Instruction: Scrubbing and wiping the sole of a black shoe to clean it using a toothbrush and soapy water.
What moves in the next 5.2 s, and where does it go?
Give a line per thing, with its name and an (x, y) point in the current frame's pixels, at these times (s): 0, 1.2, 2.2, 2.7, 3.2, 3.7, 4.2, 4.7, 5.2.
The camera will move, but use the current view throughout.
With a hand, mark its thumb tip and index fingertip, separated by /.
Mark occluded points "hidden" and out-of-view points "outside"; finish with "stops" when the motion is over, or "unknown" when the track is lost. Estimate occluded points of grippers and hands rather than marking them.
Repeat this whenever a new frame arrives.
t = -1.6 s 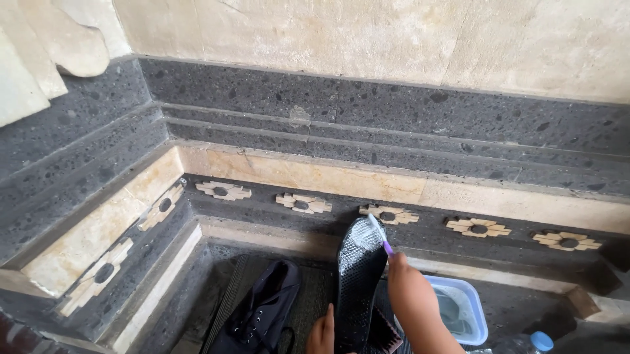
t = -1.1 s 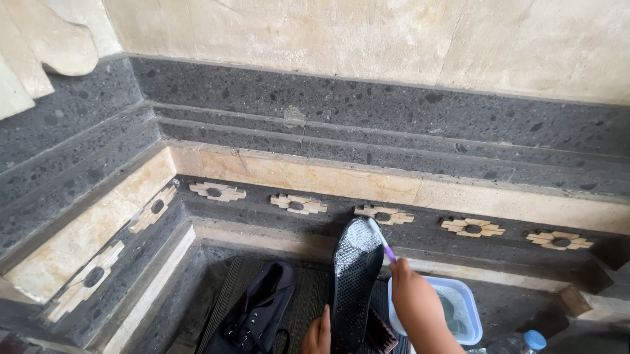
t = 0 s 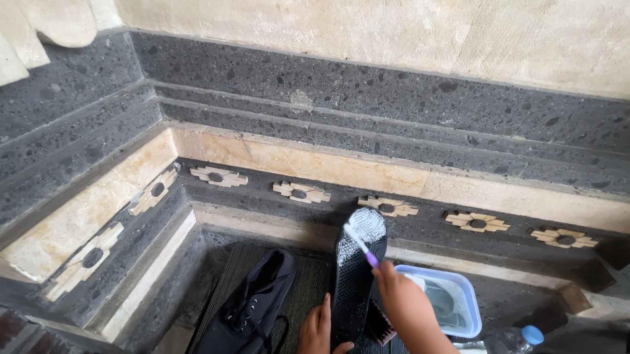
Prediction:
purple and white toothbrush: (369, 256) (388, 263) (396, 279) (421, 265) (392, 276) (385, 269) (379, 273) (366, 268) (371, 251)
right hand: (376, 273)/(384, 279) (398, 279)/(397, 285) (406, 292)/(404, 302) (426, 275)/(428, 300) (398, 283)/(401, 308) (389, 279)/(400, 302) (382, 283)/(393, 303) (371, 277)/(379, 298) (374, 260)/(378, 277)

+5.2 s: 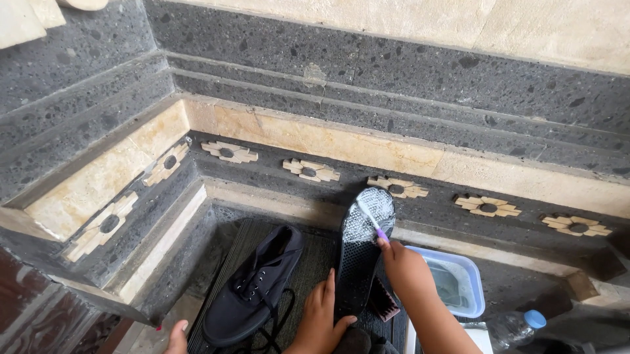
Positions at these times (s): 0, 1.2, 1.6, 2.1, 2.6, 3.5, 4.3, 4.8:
purple and white toothbrush: (379, 231) (413, 247) (423, 278) (421, 279) (426, 278) (429, 281) (376, 258) (370, 269)
white long-handled brush: (411, 325) (411, 325) (411, 325) (399, 300) (392, 296) (404, 303) (394, 309) (394, 309)
left hand: (355, 315)/(332, 271) (357, 315)/(333, 271) (356, 314)/(332, 270) (350, 316)/(332, 269) (350, 308)/(332, 269) (368, 341)/(330, 268) (357, 314)/(330, 269) (357, 315)/(331, 270)
right hand: (382, 240)/(385, 257) (420, 251)/(435, 288) (427, 276)/(450, 313) (438, 291)/(437, 298) (440, 288)/(444, 301) (444, 290)/(451, 308) (383, 265)/(397, 276) (375, 273)/(391, 285)

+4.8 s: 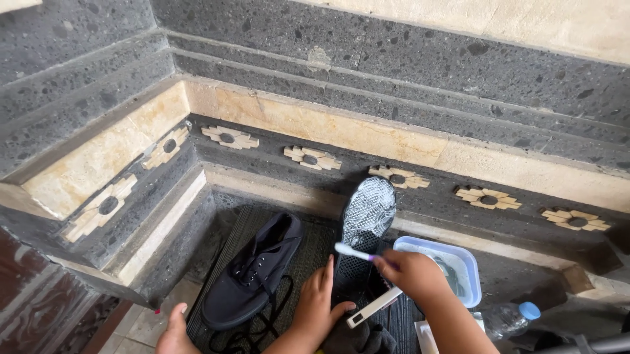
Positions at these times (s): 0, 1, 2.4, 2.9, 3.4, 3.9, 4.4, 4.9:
purple and white toothbrush: (370, 258) (380, 244) (383, 253) (391, 261) (398, 256) (403, 250) (405, 242) (406, 231)
right hand: (375, 262)/(390, 274) (386, 249)/(387, 256) (388, 260)/(400, 277) (399, 268)/(414, 282) (406, 264)/(410, 276) (408, 258)/(412, 274) (409, 250)/(410, 269) (408, 238)/(408, 256)

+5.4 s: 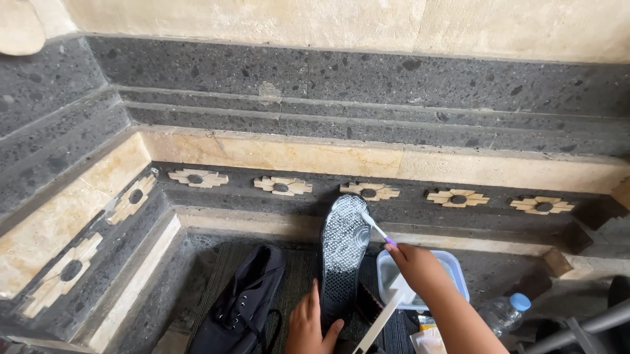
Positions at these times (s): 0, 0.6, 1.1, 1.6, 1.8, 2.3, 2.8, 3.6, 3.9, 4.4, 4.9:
purple and white toothbrush: (387, 239) (398, 237) (406, 280) (405, 283) (407, 282) (405, 276) (405, 275) (417, 275) (421, 276) (425, 268) (407, 258)
white long-handled brush: (389, 309) (389, 309) (389, 309) (389, 308) (388, 307) (383, 307) (383, 307) (385, 305) (386, 302) (390, 300) (375, 313)
right hand: (387, 245)/(396, 267) (400, 244)/(402, 255) (411, 281)/(427, 302) (406, 286)/(428, 316) (409, 285)/(428, 313) (408, 281)/(423, 301) (409, 281)/(425, 296) (423, 277)/(434, 282) (428, 278)/(437, 287) (427, 265)/(436, 262) (414, 260)/(418, 286)

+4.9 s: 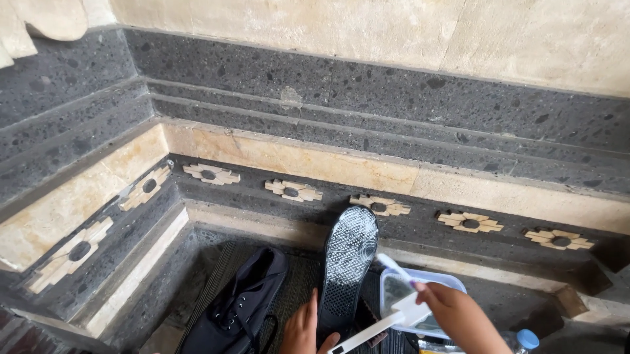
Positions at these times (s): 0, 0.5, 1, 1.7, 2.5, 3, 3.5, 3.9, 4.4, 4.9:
purple and white toothbrush: (411, 280) (360, 290) (356, 297) (362, 286) (367, 291) (356, 295) (355, 309) (361, 305) (370, 285) (369, 284)
right hand: (417, 283)/(419, 310) (365, 294)/(385, 311) (358, 301)/(375, 313) (363, 289)/(381, 308) (369, 294)/(387, 313) (357, 301)/(375, 313) (357, 313)/(379, 325) (363, 310)/(383, 322) (374, 291)/(389, 305) (371, 290)/(387, 306)

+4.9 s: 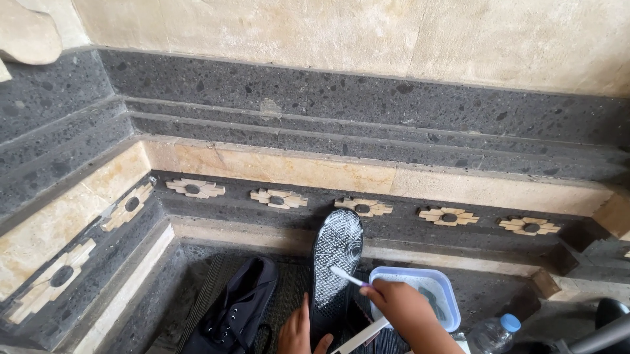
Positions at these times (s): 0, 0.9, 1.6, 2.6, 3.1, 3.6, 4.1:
purple and white toothbrush: (361, 283) (350, 291) (365, 275) (347, 287) (347, 286) (351, 273) (353, 267)
right hand: (363, 289)/(380, 303) (348, 298)/(365, 312) (365, 280)/(379, 294) (357, 296)/(354, 298) (356, 294)/(356, 298) (355, 282)/(359, 294) (363, 286)/(361, 273)

